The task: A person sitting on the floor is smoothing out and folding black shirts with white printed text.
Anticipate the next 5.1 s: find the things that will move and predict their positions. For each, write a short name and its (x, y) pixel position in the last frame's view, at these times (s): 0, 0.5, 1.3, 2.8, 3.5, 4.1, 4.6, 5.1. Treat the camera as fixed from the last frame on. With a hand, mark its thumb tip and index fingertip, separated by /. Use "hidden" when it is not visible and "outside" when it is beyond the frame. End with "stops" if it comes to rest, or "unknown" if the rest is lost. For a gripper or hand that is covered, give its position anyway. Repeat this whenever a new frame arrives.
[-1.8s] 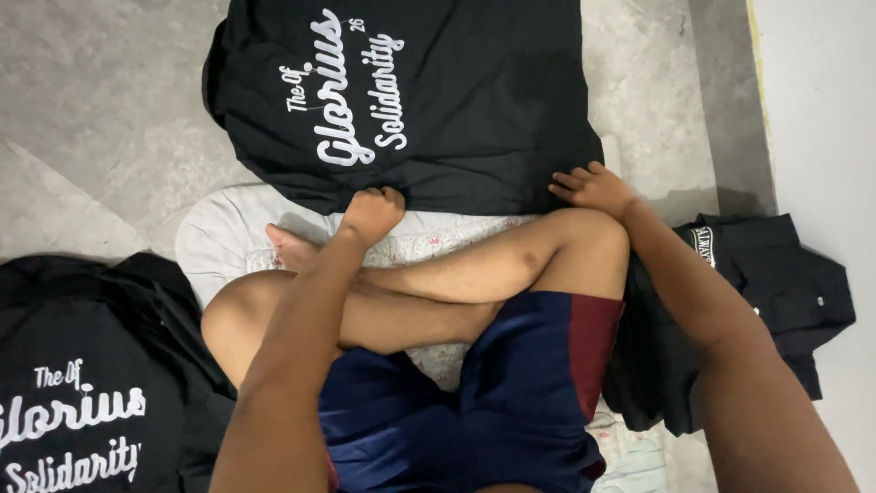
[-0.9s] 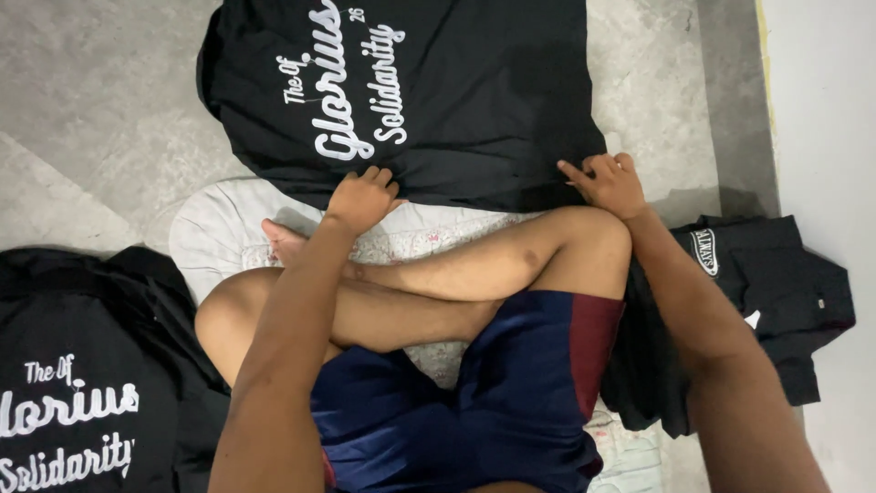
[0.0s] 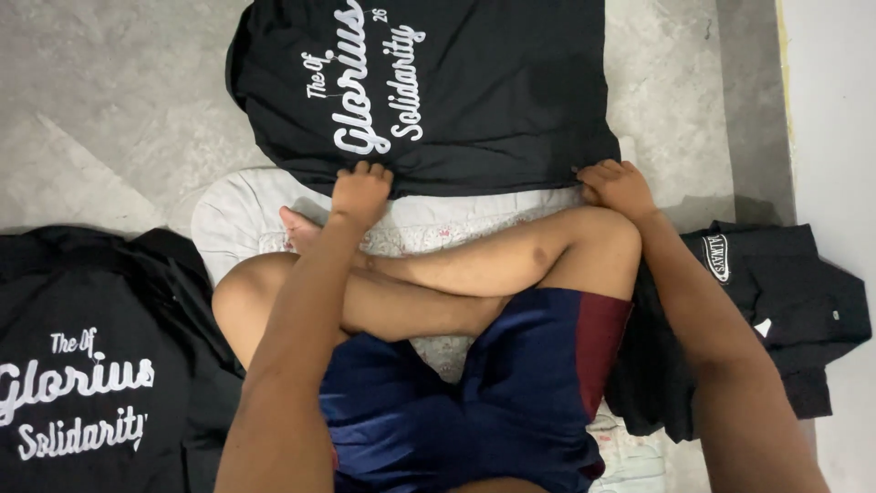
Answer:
black button-up shirt with white lettering: (427, 93) (434, 59) (421, 74) (427, 68) (427, 65) (425, 68) (434, 58) (461, 118)
left hand: (386, 198)/(383, 182) (371, 128)/(364, 121) (371, 94)/(348, 67) (323, 106)/(304, 72) (285, 150)/(270, 109) (281, 132)/(286, 118) (271, 137)/(274, 140) (409, 158)/(395, 136)
right hand: (580, 190)/(581, 182) (606, 127)/(607, 127) (582, 73)/(596, 79) (577, 90)/(599, 69) (524, 147)/(518, 126) (566, 122)/(553, 99) (613, 111)/(600, 93) (514, 164)/(511, 126)

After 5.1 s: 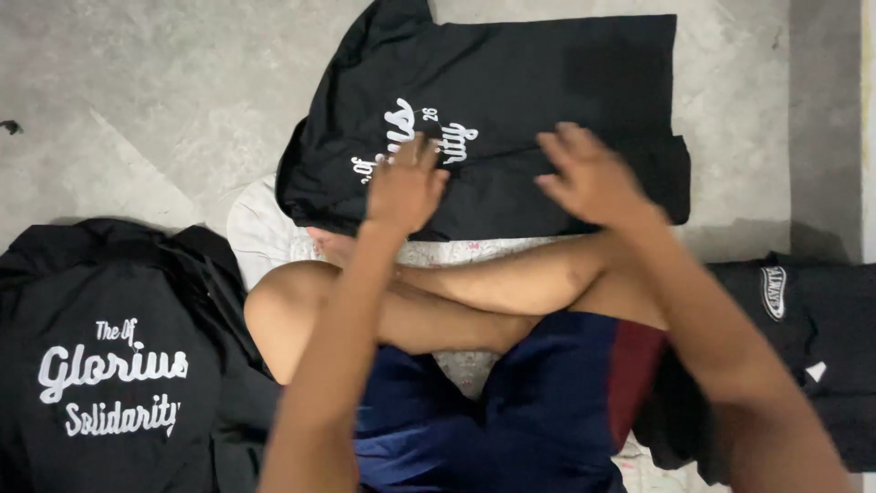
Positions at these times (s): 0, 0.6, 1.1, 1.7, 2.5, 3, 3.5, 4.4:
black button-up shirt with white lettering: (493, 134) (495, 142) (490, 138) (486, 122) (471, 108) (481, 120) (489, 129) (478, 133)
left hand: (438, 175)/(424, 152) (456, 190)/(432, 165) (457, 174)/(428, 158) (461, 173)/(432, 145) (459, 165)/(431, 142) (460, 165)/(433, 141) (461, 191)/(443, 167) (410, 179)/(394, 158)
right hand: (547, 183)/(545, 142) (609, 196)/(638, 158) (579, 185)/(597, 149) (433, 2)/outside outside outside (481, 163)/(522, 140) (491, 231)/(477, 216)

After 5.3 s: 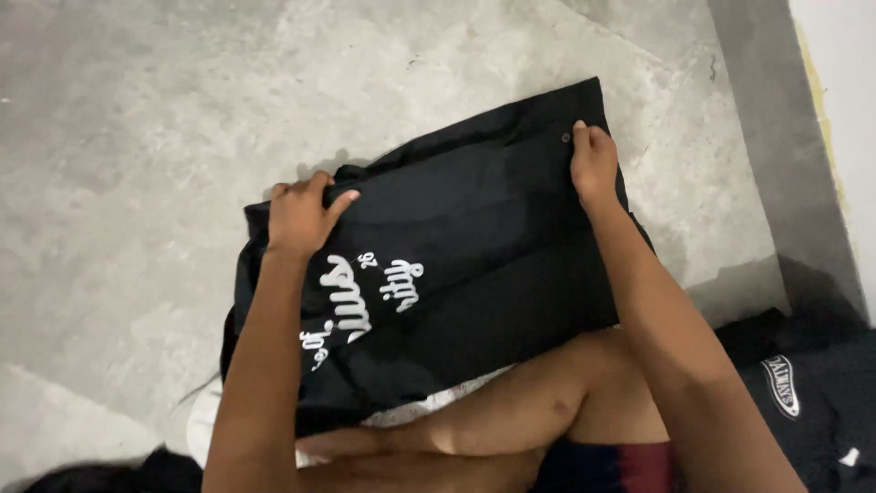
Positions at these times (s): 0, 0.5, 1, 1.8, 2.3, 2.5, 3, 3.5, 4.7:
black button-up shirt with white lettering: (438, 260) (447, 259) (436, 258) (441, 287) (432, 308) (436, 305) (436, 307) (440, 307) (448, 300)
left hand: (356, 194)/(329, 188) (357, 170)/(333, 172) (350, 176)/(325, 178) (336, 251)/(330, 241) (368, 289)/(361, 278) (406, 284)/(374, 249) (411, 290)/(375, 251) (319, 310)/(278, 286) (575, 328)/(565, 293)
right hand: (579, 129)/(570, 147) (537, 139)/(549, 102) (506, 135)/(511, 87) (591, 172)/(577, 150) (568, 233)/(552, 210) (506, 252)/(498, 212) (542, 224)/(571, 180) (519, 258)/(524, 212) (630, 250)/(643, 240)

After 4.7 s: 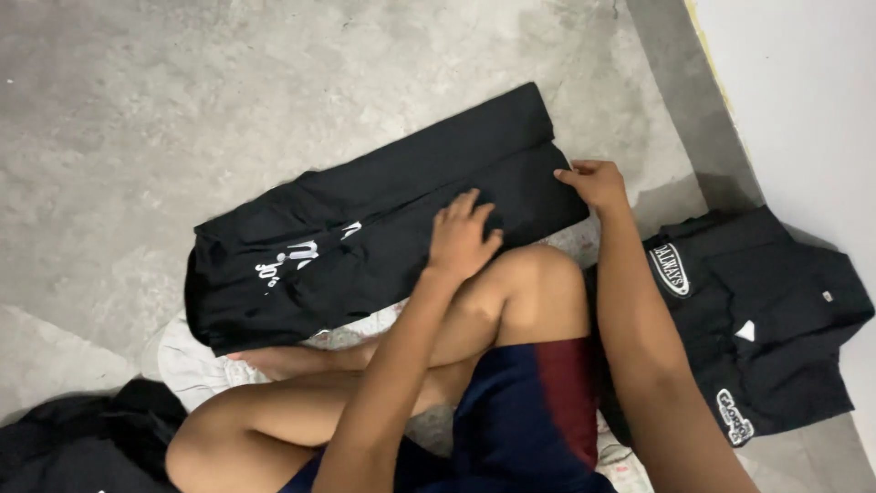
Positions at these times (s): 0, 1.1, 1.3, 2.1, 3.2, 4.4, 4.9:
black button-up shirt with white lettering: (390, 226) (388, 223) (378, 227) (376, 233) (370, 230) (340, 239) (337, 244)
left hand: (497, 234)/(489, 207) (561, 204)/(539, 195) (557, 202)/(535, 194) (555, 203)/(540, 196) (535, 201)/(524, 193) (428, 169)/(400, 146) (494, 264)/(453, 197)
right hand: (554, 173)/(570, 168) (521, 130)/(526, 128) (523, 135)/(532, 128) (522, 134)/(550, 133) (515, 125)/(511, 118) (457, 209)/(482, 173) (447, 182)/(458, 170)

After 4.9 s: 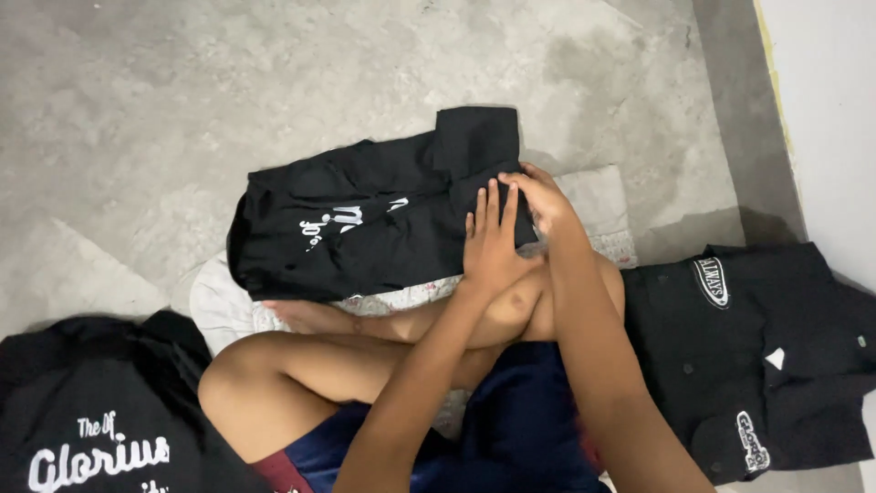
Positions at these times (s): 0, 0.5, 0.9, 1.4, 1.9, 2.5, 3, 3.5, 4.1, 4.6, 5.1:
black button-up shirt with white lettering: (386, 212) (419, 207) (396, 208) (387, 197) (394, 201) (402, 199) (393, 199) (394, 202) (392, 198) (361, 208) (409, 207)
left hand: (537, 256)/(511, 184) (548, 209)/(539, 177) (427, 229)/(425, 218) (338, 236)/(328, 242) (326, 195)/(330, 200) (300, 181)/(315, 202) (304, 184)/(279, 183) (355, 193)/(317, 179) (352, 179)/(327, 165) (344, 182)/(341, 179) (337, 207)/(332, 209)
right hand: (502, 172)/(511, 164) (544, 137)/(523, 148) (461, 133)/(470, 109) (414, 188)/(449, 165) (447, 181)/(471, 160) (438, 109)/(450, 130) (418, 119)/(439, 93) (402, 156)/(406, 112) (410, 166)/(433, 149) (444, 178)/(441, 153) (449, 203)/(478, 188)

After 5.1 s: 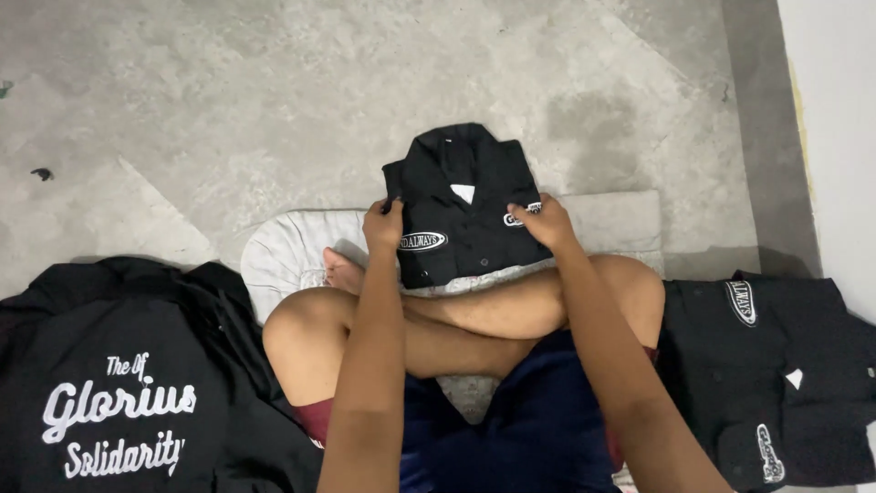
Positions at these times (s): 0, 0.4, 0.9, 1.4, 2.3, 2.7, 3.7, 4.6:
black button-up shirt with white lettering: (463, 210) (461, 209) (464, 214) (465, 210) (743, 264) (770, 384) (711, 382) outside
stack of folded black shirts: (766, 383) (766, 383) (766, 383) (766, 383) (766, 383) (766, 383) (695, 392) outside
left hand: (397, 200)/(387, 202) (386, 198)/(381, 191) (392, 186)/(390, 199) (393, 171)/(385, 187) (724, 186)/(710, 155) (776, 321)/(772, 290) (752, 323)/(691, 308) outside
right hand: (505, 209)/(528, 202) (523, 185)/(528, 177) (500, 178)/(504, 180) (501, 178)/(515, 180) (805, 333)/(837, 313) (809, 434)/(808, 436) (749, 451)/(701, 436) outside

